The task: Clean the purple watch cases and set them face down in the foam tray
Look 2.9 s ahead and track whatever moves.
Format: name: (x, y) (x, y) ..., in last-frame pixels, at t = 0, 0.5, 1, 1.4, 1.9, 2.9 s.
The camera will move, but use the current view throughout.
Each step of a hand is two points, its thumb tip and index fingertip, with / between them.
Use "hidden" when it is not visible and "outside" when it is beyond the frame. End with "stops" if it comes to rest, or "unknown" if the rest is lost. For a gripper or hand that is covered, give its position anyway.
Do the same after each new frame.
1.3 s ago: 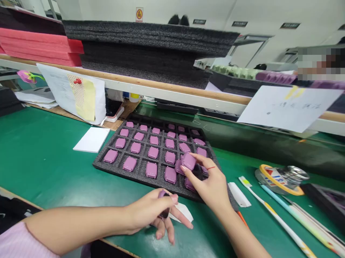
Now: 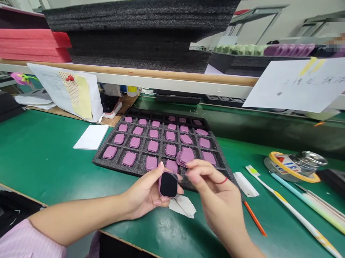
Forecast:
purple watch case: (168, 185) (167, 184) (166, 185) (168, 186) (164, 190) (192, 157)
clear protective film: (183, 165) (191, 164) (183, 176) (172, 185) hidden hidden
left hand: (169, 162)/(178, 179) (167, 161)/(180, 178) (164, 159)/(177, 180) (165, 161)/(179, 181) (168, 173)/(171, 183) (185, 187)/(177, 202)
right hand: (190, 171)/(188, 177) (201, 168)/(200, 167) (189, 198)/(183, 188) (192, 211)/(175, 195) (163, 203)/(166, 175) (187, 161)/(191, 149)

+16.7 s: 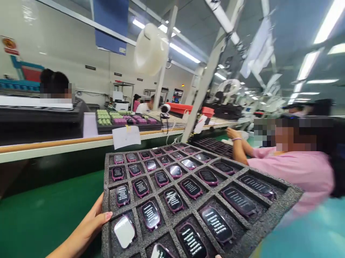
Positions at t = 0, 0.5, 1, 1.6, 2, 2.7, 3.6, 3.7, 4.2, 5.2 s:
black foam tray of watches with dark screens: (181, 197) (103, 239) outside (89, 242) stops
orange stick tool: hidden hidden hidden hidden (154, 175) (143, 157) (129, 165) (129, 164) (128, 160) (118, 168)
left hand: (111, 206)/(113, 186) outside outside (106, 201)/(112, 199) (124, 184)/(124, 180) (122, 179)/(121, 174) (121, 177)/(120, 171) (121, 177)/(119, 171) (114, 181)/(111, 178) unknown

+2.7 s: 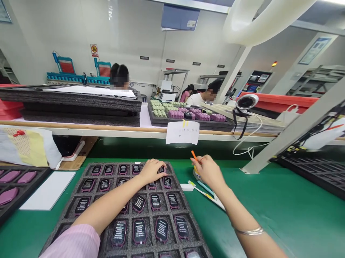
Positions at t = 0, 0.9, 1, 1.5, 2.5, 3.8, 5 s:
orange stick tool: (195, 158) (175, 161) (175, 160) (175, 156) (163, 160) (150, 160) (137, 160)
left hand: (166, 173)/(165, 167) (166, 171)/(164, 164) (165, 171)/(164, 164) (158, 172)/(155, 168) unknown
right hand: (191, 161)/(193, 160) (167, 158)/(168, 157) (167, 158)/(169, 157) (163, 156)/(163, 155) (152, 161)/(152, 159) (139, 161)/(139, 159) (125, 163)/(126, 161)

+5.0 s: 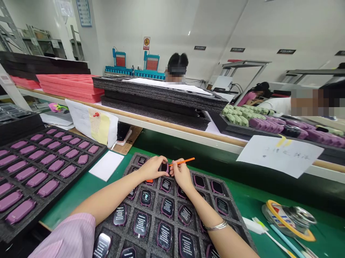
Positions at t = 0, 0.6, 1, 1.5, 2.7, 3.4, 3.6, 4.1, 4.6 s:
orange stick tool: (183, 162) (170, 156) (167, 158) (168, 158) (155, 155) (154, 165) (152, 167) (151, 170) (158, 165)
purple watch with dark screen: (134, 171) (134, 171) (134, 171) (134, 171) (134, 171) (128, 175) (128, 174) (130, 172) (129, 171)
left hand: (170, 173)/(166, 164) (155, 169)/(153, 165) (155, 167)/(153, 159) (152, 165)/(147, 161) (142, 162)/(142, 155) (137, 180)/(138, 174) (137, 179)/(137, 175) (135, 179)/(136, 163) (137, 177)/(137, 167)
right hand: (170, 161)/(169, 159) (159, 154)/(159, 152) (156, 155)/(156, 154) (157, 155)/(157, 154) (145, 153)/(145, 151) (144, 162)/(143, 160) (141, 165)/(140, 163) (140, 168)/(139, 168) (148, 162)/(147, 160)

